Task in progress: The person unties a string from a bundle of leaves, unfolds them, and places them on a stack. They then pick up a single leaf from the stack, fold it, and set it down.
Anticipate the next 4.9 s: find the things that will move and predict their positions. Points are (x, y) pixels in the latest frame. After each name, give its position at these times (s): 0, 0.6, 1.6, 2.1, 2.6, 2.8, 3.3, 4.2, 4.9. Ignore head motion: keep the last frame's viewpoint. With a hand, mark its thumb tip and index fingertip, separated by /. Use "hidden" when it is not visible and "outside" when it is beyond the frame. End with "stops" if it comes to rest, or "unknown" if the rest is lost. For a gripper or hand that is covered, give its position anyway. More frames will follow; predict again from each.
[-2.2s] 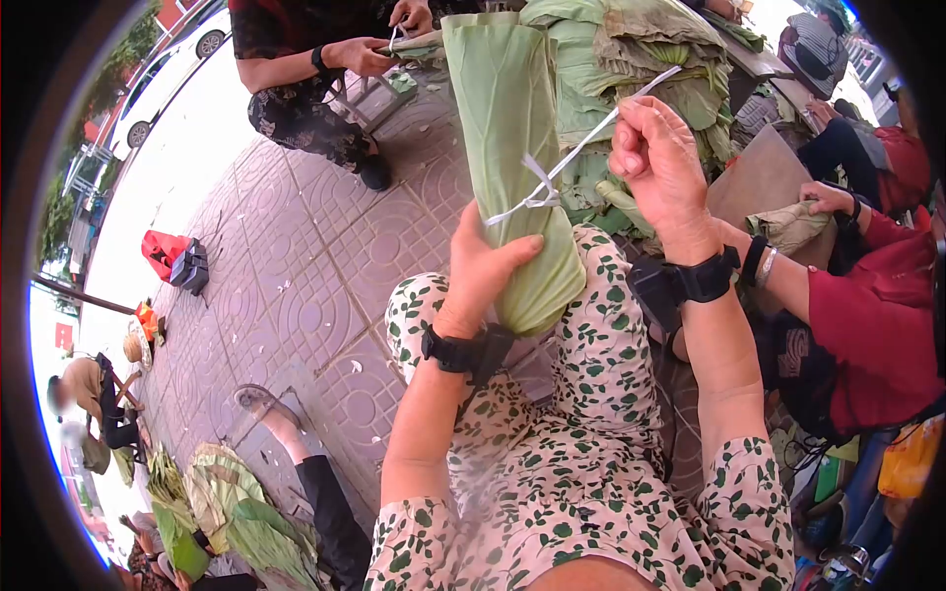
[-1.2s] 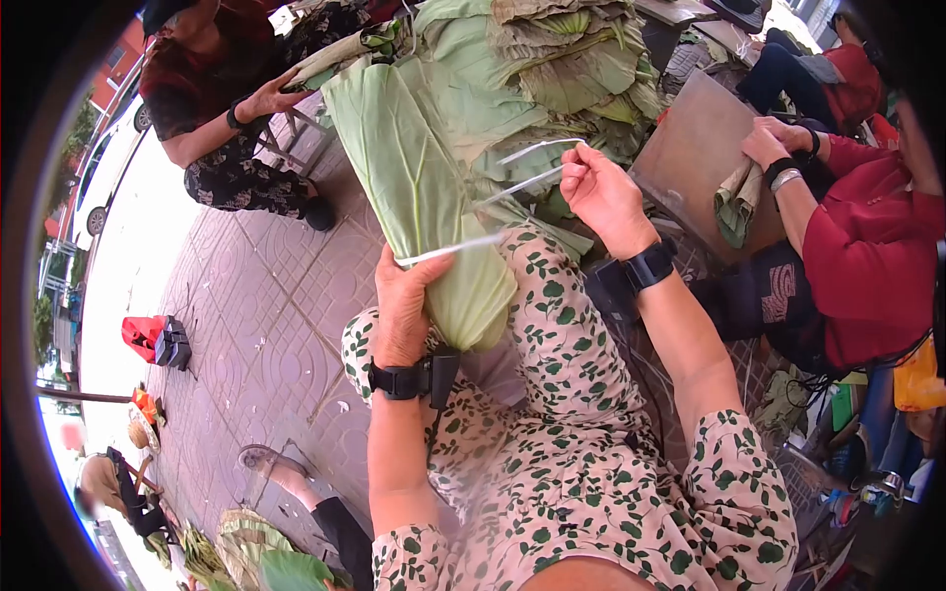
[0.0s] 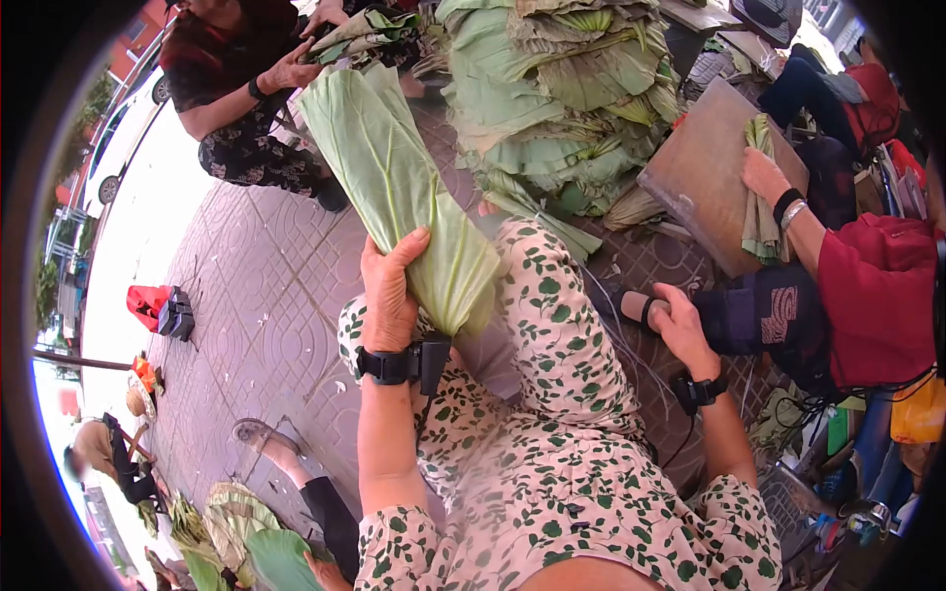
broad bundle of green and grey lotus leaves: (402, 199) (357, 184) (356, 201) (433, 129) (400, 159) (378, 178) (421, 171) (410, 140) (366, 256)
left hand: (421, 233)/(407, 212) (366, 226)/(401, 200) (357, 231)/(382, 214) (371, 217)/(386, 197) (346, 226)/(362, 206) (330, 231)/(354, 200) (375, 221)/(380, 206) (380, 223)/(373, 206) (386, 305)/(364, 276)
right hand: (659, 310)/(660, 285) (453, 251)/(448, 201) (469, 232)/(480, 167) (511, 151)/(496, 149) (468, 198)/(463, 165) (467, 199)/(457, 174) (462, 207)/(450, 182) (478, 217)/(464, 178) (461, 315)/(450, 252)

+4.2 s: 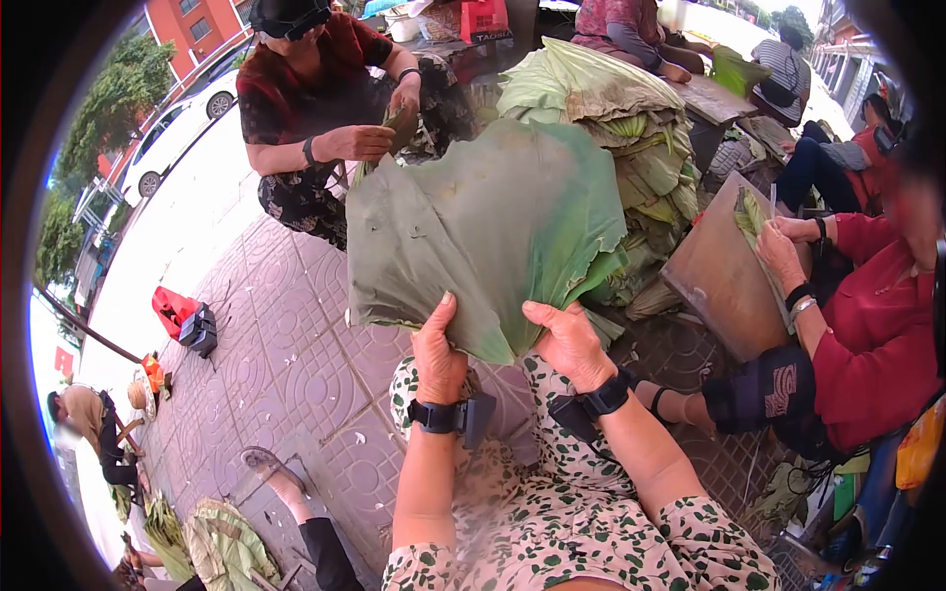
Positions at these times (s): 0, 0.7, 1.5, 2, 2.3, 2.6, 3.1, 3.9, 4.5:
broad bundle of green and grey lotus leaves: (488, 236) (442, 377) (417, 415) (477, 270) (505, 216) (566, 126) (808, 26) (573, 58) (529, 60)
left hand: (449, 298)/(440, 282) (455, 364)/(435, 339) (452, 390)/(441, 368) (473, 370)/(458, 340) (479, 355)/(467, 343) (492, 342)/(484, 326) (484, 341)/(481, 323) (492, 330)/(487, 315) (493, 338)/(489, 323)
right hand: (533, 305)/(524, 272) (519, 377)/(513, 330) (508, 393)/(502, 345) (541, 304)/(536, 282) (534, 307)/(536, 271) (578, 250)/(583, 219) (797, 65)/(806, 59) (616, 138)/(595, 98) (581, 194)/(570, 165)

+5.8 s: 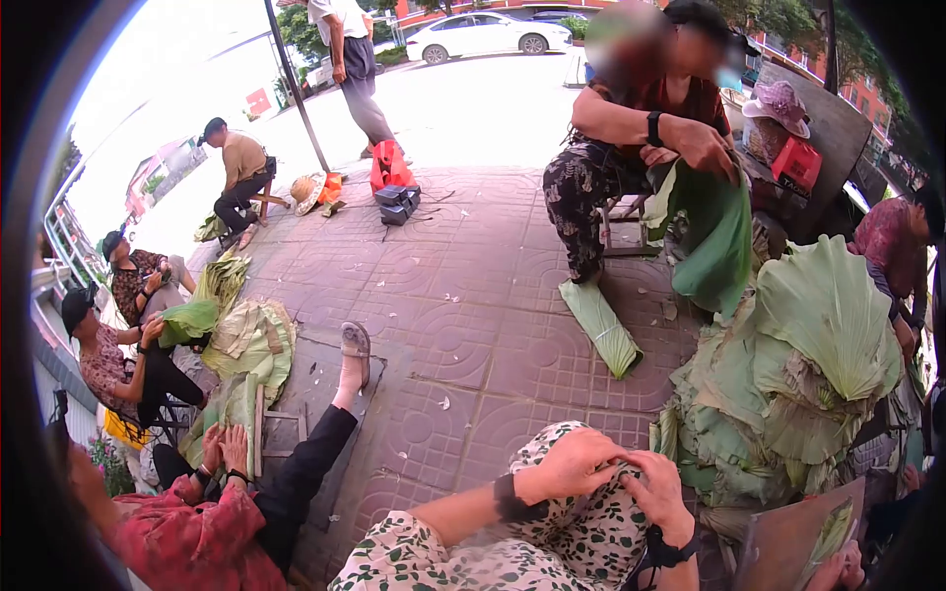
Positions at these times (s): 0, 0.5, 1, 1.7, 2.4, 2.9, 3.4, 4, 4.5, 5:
left hand: (615, 469)/(624, 457) (615, 470)/(624, 458) (617, 470)/(624, 460) (621, 470)/(632, 459) (617, 470)/(629, 461) (626, 467)/(638, 459) (612, 459)/(621, 448) (575, 460)/(581, 449) (569, 467)/(575, 459) (567, 468)/(573, 457)
right hand: (623, 481)/(631, 460) (624, 484)/(631, 462) (628, 483)/(635, 462) (630, 481)/(638, 460) (655, 477)/(651, 459) (680, 503)/(695, 499) (663, 497)/(684, 486) (652, 494)/(667, 481) (650, 491)/(663, 479) (646, 494)/(656, 481)

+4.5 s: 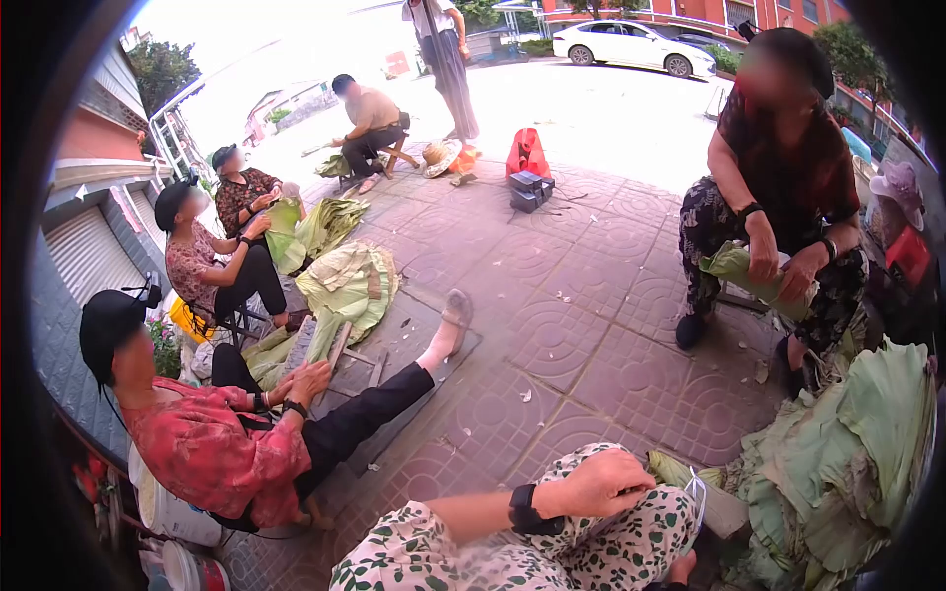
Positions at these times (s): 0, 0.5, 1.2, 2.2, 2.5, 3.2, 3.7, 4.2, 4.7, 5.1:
narrow rolled bundle of green lotus leaves: hidden hidden hidden hidden hidden (674, 572) (747, 528) outside (778, 517) (795, 482)
white tying string: hidden hidden hidden hidden hidden hidden (745, 542) outside (752, 526) (799, 486)
left hand: (641, 492)/(649, 485) (638, 493)/(649, 483) (637, 494)/(647, 486) (641, 492)/(651, 486) (641, 492)/(651, 486) (647, 496)/(658, 488) (719, 521)/(751, 491) outside/(716, 584) (742, 527)/(749, 512) (779, 489)/(781, 492)
right hand: (682, 544)/(698, 536) (678, 545)/(692, 536) (661, 556)/(670, 544) (652, 560)/(661, 548) (648, 565)/(655, 553) (676, 565)/(683, 554) (740, 581)/(750, 561) outside unknown

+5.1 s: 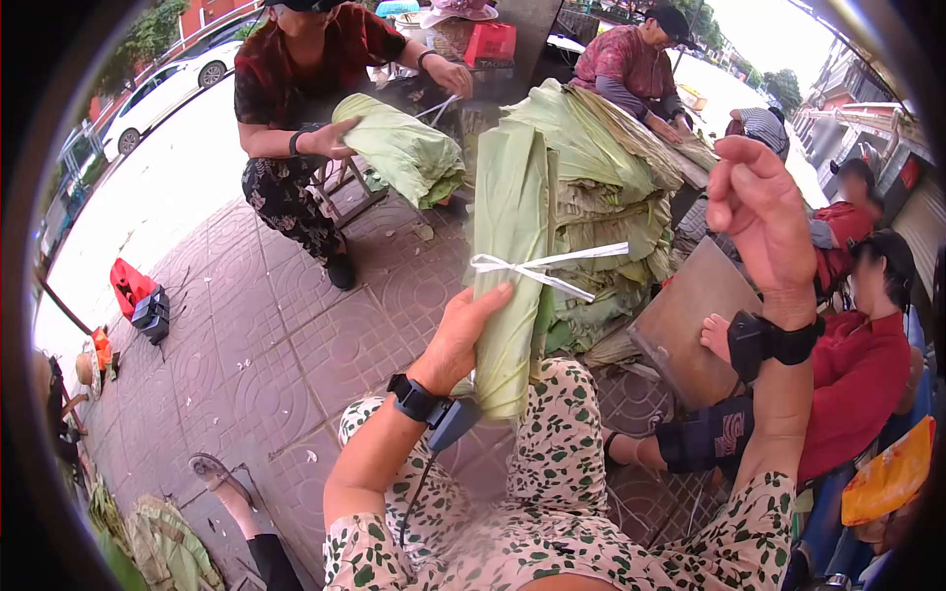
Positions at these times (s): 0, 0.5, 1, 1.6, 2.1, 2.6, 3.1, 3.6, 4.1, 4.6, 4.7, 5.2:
narrow rolled bundle of green lotus leaves: (511, 270) (432, 268) (443, 268) (446, 275) (448, 279) (448, 281) (450, 292) (457, 293) stops
white tying string: (520, 267) (435, 265) (456, 265) (456, 268) (464, 267) (476, 264) (474, 267) (473, 277) (468, 278) (469, 282) (469, 281) (473, 268)
left hand: (508, 289)/(515, 286) (434, 283)/(431, 280) (448, 280)/(440, 279) (448, 287)/(443, 285) (450, 292)/(445, 289) (448, 293)/(442, 292) (448, 294)/(448, 296) (457, 295)/(457, 295) stops
right hand: (745, 174)/(716, 148) (469, 251)/(467, 251) (484, 276)/(484, 265) (483, 263)/(484, 264) (515, 237)/(513, 241) (552, 220)/(546, 225) (533, 234)/(533, 224) (517, 249)/(511, 229) (487, 278)/(482, 269) (491, 283)/(485, 277) (490, 281)/(486, 275) (503, 252)/(502, 249)

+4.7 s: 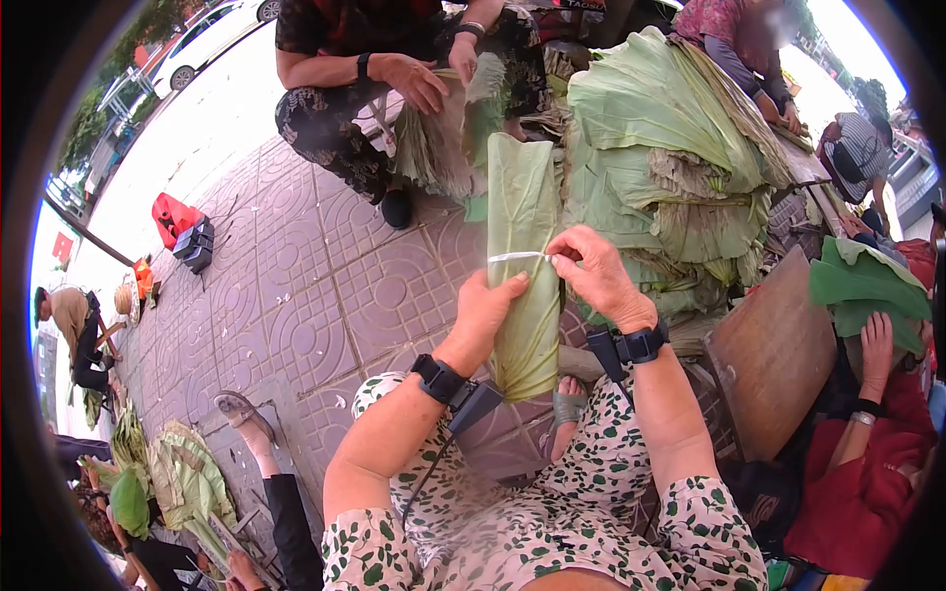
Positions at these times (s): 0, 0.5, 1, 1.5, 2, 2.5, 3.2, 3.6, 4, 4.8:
narrow rolled bundle of green lotus leaves: (523, 267) (523, 263) (513, 261) (506, 258) (439, 229) (474, 240) (502, 262) (490, 264) (501, 261) (433, 235)
white tying string: (535, 257) (542, 239) (586, 202) (624, 213) (615, 229) (618, 239) (664, 374) hidden hidden hidden
left hand: (521, 277)/(521, 273) (522, 273)/(523, 268) (513, 272)/(525, 271) (507, 268)/(519, 267) (437, 235)/(448, 227) (464, 243)/(479, 237) (494, 259)/(512, 252) (477, 264)/(496, 258) (480, 261)/(507, 256) (409, 251)/(454, 226)
right hand: (561, 261)/(557, 252) (583, 226)/(582, 222) (645, 210)/(643, 208) (652, 211)/(648, 211) (650, 210)/(649, 214) (653, 220)/(654, 217) (703, 375)/(702, 369) (642, 474)/(640, 474) (669, 427)/(677, 401) (513, 294)/(529, 225)

